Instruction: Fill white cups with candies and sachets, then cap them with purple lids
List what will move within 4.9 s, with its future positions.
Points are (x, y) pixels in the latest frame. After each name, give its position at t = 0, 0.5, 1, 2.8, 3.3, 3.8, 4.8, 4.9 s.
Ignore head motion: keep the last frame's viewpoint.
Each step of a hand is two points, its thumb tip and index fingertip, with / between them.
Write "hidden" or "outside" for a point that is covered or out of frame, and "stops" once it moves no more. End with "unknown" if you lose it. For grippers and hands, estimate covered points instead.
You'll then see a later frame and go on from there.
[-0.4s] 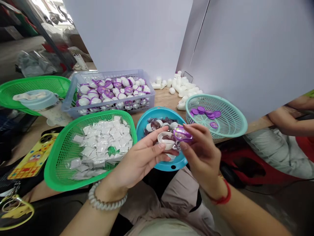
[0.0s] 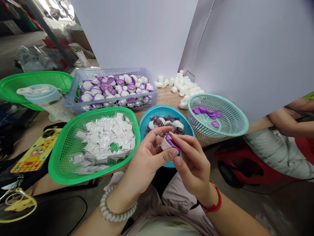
white plastic cup: (166, 144) (173, 151) (172, 154) (117, 99) hidden hidden hidden hidden
dark red wrapped candies: hidden hidden hidden hidden hidden hidden (161, 120) (158, 114)
left hand: (181, 148)/(171, 129) (175, 147)/(175, 138) (174, 150)/(174, 143) (119, 100)/(116, 94) (122, 94)/(116, 86) (170, 141)/(164, 136) (169, 124)/(165, 119) (171, 117)/(165, 114)
right hand: (174, 159)/(174, 138) (170, 159)/(173, 143) (168, 160)/(170, 147) unknown

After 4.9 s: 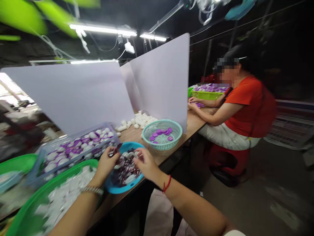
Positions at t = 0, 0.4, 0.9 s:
dark red wrapped candies: (112, 153) (127, 153) (129, 155)
left hand: (122, 151)/(119, 150) (130, 153)/(130, 151) (133, 158)/(127, 142)
right hand: (133, 160)/(135, 152) (132, 141)/(127, 148) (126, 150)/(124, 145)

